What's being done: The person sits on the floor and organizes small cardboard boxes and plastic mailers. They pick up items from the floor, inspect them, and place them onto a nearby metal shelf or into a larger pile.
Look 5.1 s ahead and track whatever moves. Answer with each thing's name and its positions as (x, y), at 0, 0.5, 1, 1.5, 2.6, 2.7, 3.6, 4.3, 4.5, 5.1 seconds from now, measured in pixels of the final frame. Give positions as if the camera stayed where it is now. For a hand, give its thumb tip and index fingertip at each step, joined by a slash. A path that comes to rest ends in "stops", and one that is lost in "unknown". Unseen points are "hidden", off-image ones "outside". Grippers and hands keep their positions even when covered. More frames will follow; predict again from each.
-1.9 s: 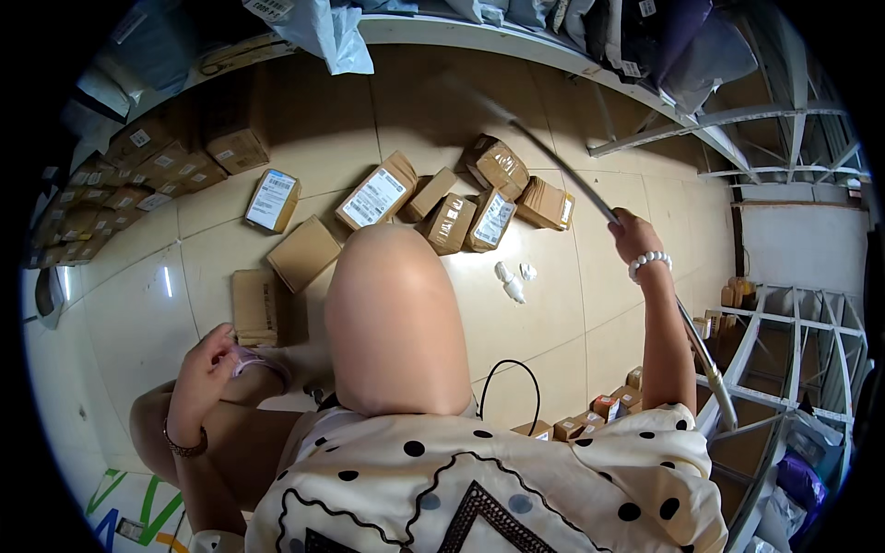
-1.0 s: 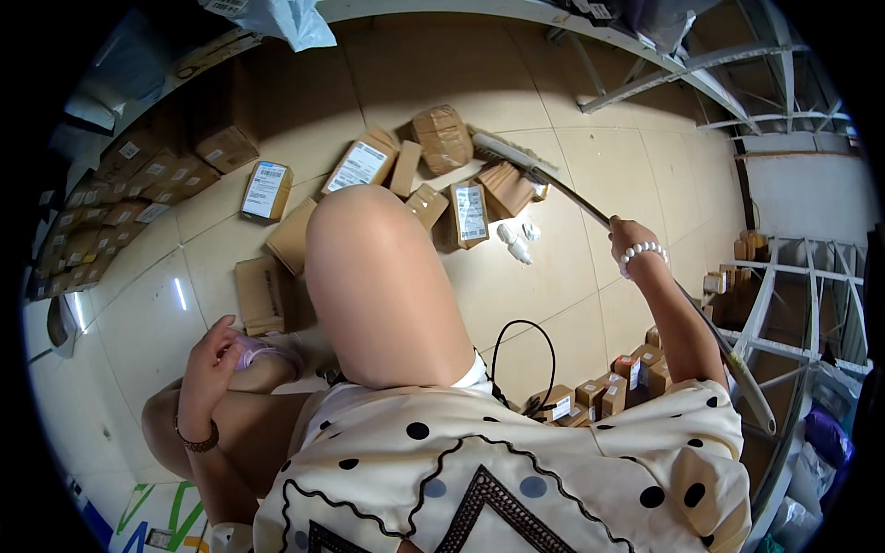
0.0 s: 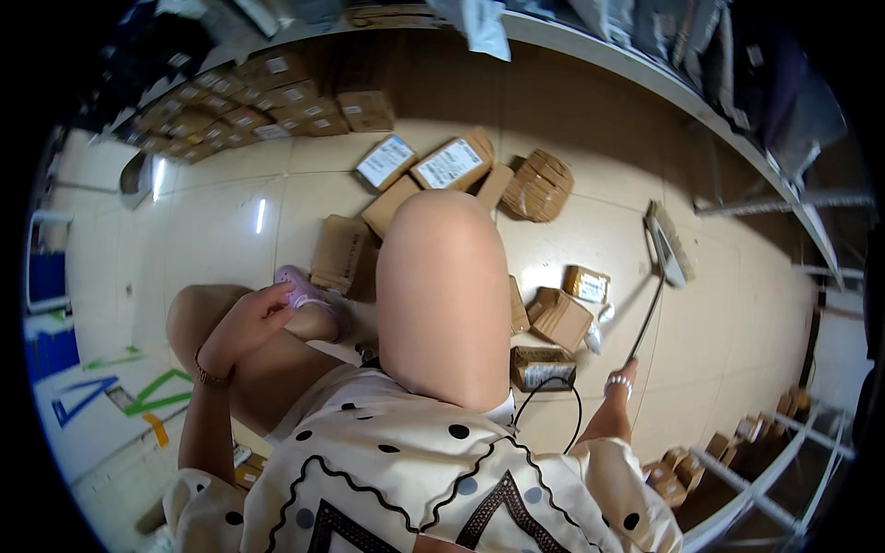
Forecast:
broom with metal handle: (650, 311) (619, 330) (588, 271) (526, 174) stops
long box with large shipping label: (454, 162) (454, 162) (454, 162) (465, 164) (354, 81) (352, 83) (412, 62) (365, 72) (331, 80) (319, 78)
left hand: (287, 314)/(293, 288) (286, 270)/(294, 239) (271, 255)/(277, 238) (262, 252)/(266, 232) (258, 250)/(261, 227) (257, 249)/(260, 227) (248, 268)/(250, 249) (253, 265)/(255, 237) (248, 268)/(251, 242) (246, 262)/(248, 242)
right hand: (625, 369)/(626, 367) (634, 283)/(643, 269) (500, 143)/(512, 145) (445, 173)/(464, 185) (344, 64)/(392, 29) (343, 64)/(391, 30) (419, 29)/(420, 38) (406, 31)/(414, 43) (384, 61)/(399, 79) (382, 69)/(383, 89)

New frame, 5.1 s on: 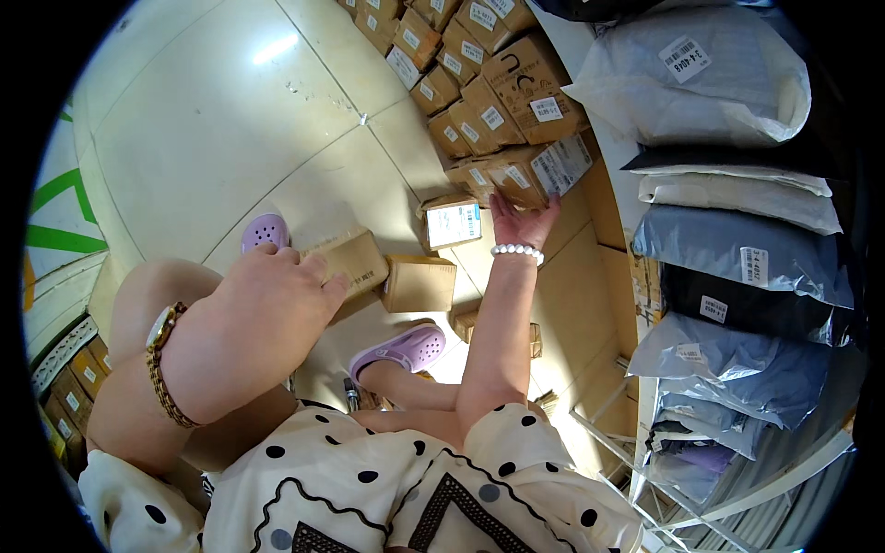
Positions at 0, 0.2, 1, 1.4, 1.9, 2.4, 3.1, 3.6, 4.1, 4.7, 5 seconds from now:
plain box with yellow-taped side: (419, 283) (419, 283) (419, 283) (419, 283) (419, 283) (445, 279) (563, 249) (573, 171) stops
left hand: (310, 322)/(324, 285) (310, 321)/(323, 286) (286, 258)/(301, 216) (263, 293)/(290, 245) (267, 285)/(287, 241) (296, 305)/(315, 267) (320, 294)/(322, 262) (310, 285)/(315, 253) (307, 277)/(315, 244) (269, 247)/(284, 208) (244, 264)/(265, 222)
right hand: (556, 193)/(527, 186) (566, 190)/(538, 184) (358, 261)/(370, 270) (330, 244)/(386, 280) (335, 255)/(381, 264) (408, 271)/(441, 312) (591, 251)/(571, 256) (588, 169)/(613, 197) (595, 208)/(593, 207) (475, 382)/(478, 376) (466, 327)/(484, 329)

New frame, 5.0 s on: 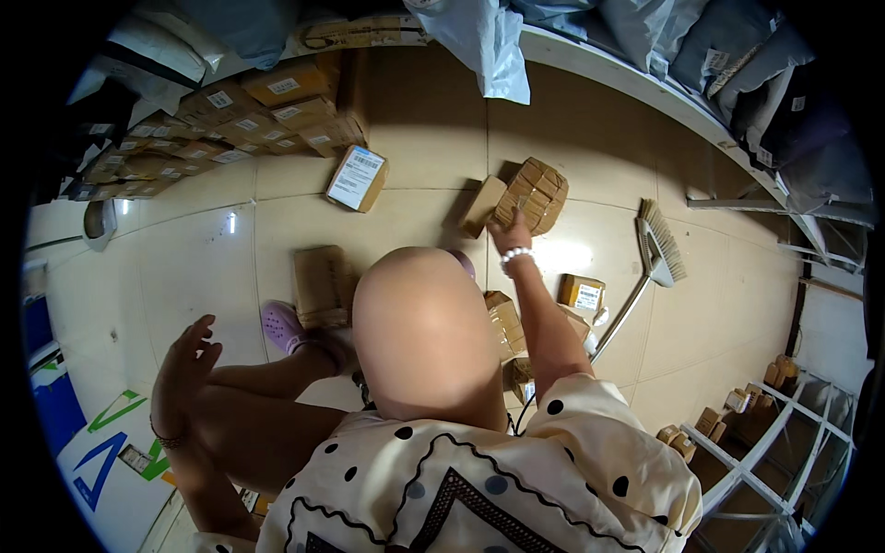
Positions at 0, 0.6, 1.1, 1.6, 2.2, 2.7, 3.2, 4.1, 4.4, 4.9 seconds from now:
broom with metal handle: (626, 308) (626, 308) (626, 308) (623, 331) (626, 329) (608, 297) (549, 271) (615, 265) hidden hidden
narrow cardboard box: (483, 206) (423, 202) (401, 219) stops
rounded tape-wrapped cardboard parcel: (532, 196) (532, 196) (532, 196) (532, 196) (532, 196) (535, 191) (477, 219) stops
left hand: (213, 353)/(208, 324) (189, 355)/(187, 334) (169, 340)/(171, 335) (182, 385)/(178, 386) (190, 403)/(187, 405) (198, 404)/(202, 402) (201, 422)/(206, 418) (211, 380)/(215, 370) (210, 407)/(212, 397) (209, 407)/(209, 394)
right hand: (483, 225)/(506, 210) (426, 251)/(422, 217) (577, 388)/(581, 389) (567, 380)/(569, 382) (597, 369)/(604, 367) (626, 357)/(634, 336) (622, 377)/(627, 344) (590, 353)/(604, 333) (460, 301)/(470, 276) (498, 294)/(505, 272)

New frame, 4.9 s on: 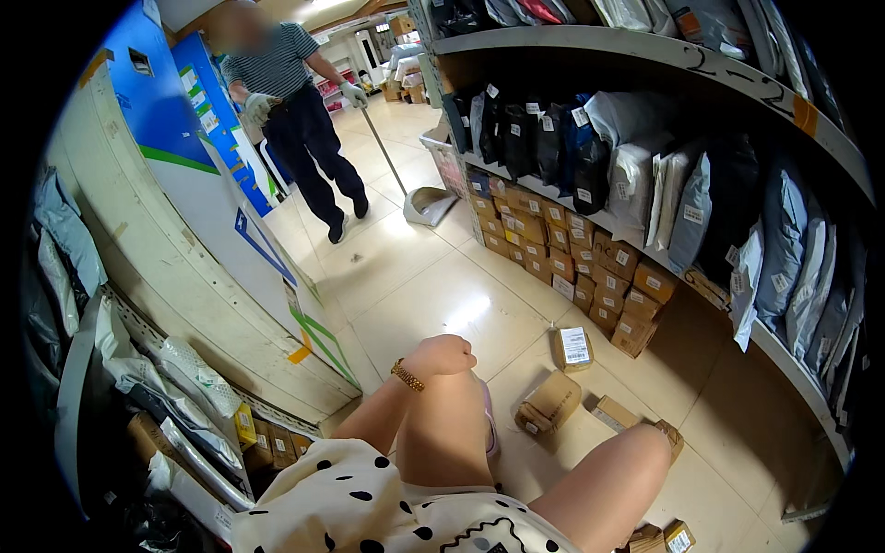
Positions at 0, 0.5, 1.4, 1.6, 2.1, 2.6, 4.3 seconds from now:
broom with metal handle: hidden hidden (763, 470) (695, 436) (545, 310) (485, 279) (459, 213)
left hand: (466, 360)/(463, 358) (467, 361)/(463, 361) (621, 433)/(642, 386) (699, 430)/(710, 396) (431, 190)/(442, 212) (361, 203)/(367, 200) (521, 379)/(525, 369)
right hand: (657, 471)/(665, 465) (687, 489)/(690, 485) (778, 458)/(759, 470) (723, 404)/(704, 407) (697, 426)/(703, 404) outside (667, 441)/(671, 432)

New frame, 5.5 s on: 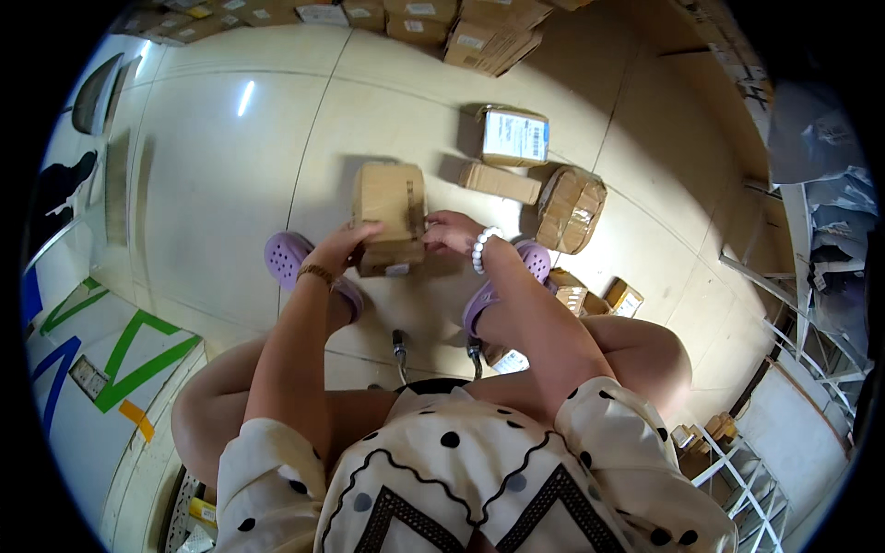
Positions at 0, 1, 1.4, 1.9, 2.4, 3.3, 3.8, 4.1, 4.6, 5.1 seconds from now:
small box with blue and white label: (513, 137) (535, 120) (434, 161) (434, 254) stops
tan box with printed Chinese text: (389, 217) (269, 211) (224, 175) (283, 180) (517, 143) (537, 75) (535, 70) (536, 69) (541, 67) (556, 74)
left hand: (382, 227)/(378, 226) (218, 279)/(214, 218) (150, 275)/(177, 215) (198, 192)/(252, 175) (332, 278)/(309, 229) (318, 303)/(311, 240) (323, 303)/(323, 235) (329, 301)/(328, 237) (341, 314)/(346, 246) (377, 324)/(388, 265)
right hand: (422, 236)/(420, 223) (555, 124)/(534, 127) (459, 181)/(460, 141) (418, 175)/(414, 136) (537, 140)/(548, 134) (557, 80)/(572, 77) (554, 76)/(566, 74) (554, 75)/(570, 73) (567, 79)/(584, 78) (634, 306)/(652, 298)

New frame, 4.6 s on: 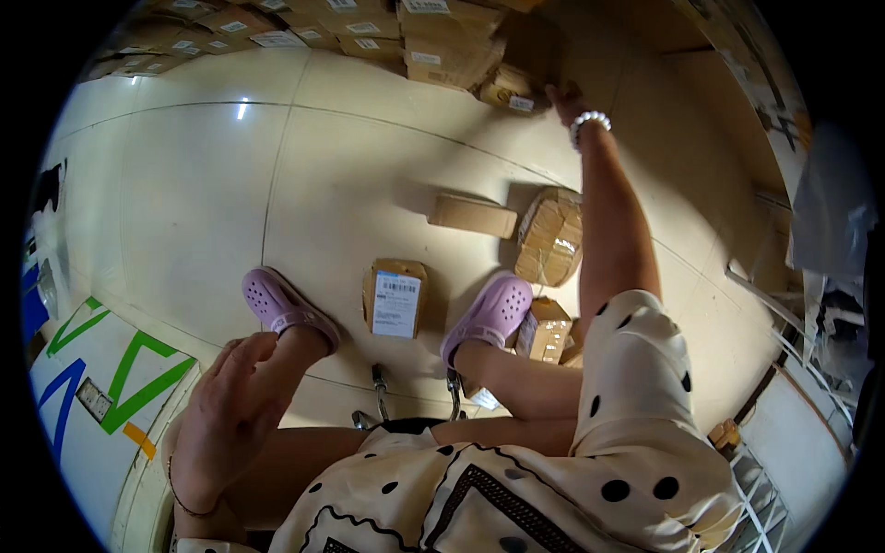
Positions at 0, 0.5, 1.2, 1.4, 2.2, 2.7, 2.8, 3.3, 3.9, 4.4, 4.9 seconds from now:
tan box with printed Chinese text: (517, 76) (532, 89) stops
taped box with white shipping label: hidden hidden (559, 373) (588, 350) stops
creased brown cardboard box: hidden (615, 362) (615, 362) (615, 362) (615, 362) (626, 307) (625, 306) (628, 302) (621, 125) (536, 73) (567, 94)
left hand: (277, 400)/(271, 340) (305, 414)/(312, 358) (327, 425)/(339, 393) (314, 428)/(329, 397) (341, 421)/(346, 393) (336, 419)/(340, 393) (334, 416)/(338, 390) (341, 382)/(348, 356) (249, 326)/(248, 287) (243, 350)/(235, 301) (235, 329)/(236, 292)
right hand: (550, 87)/(571, 83) (625, 336)/(647, 325) (531, 355)/(541, 354) (539, 366)/(551, 372) (556, 345)/(551, 342) (615, 287)/(615, 311) (624, 282)/(619, 301) (630, 274)/(624, 315) (589, 88)/(623, 88) (538, 65)/(551, 60) (628, 358)/(630, 355)

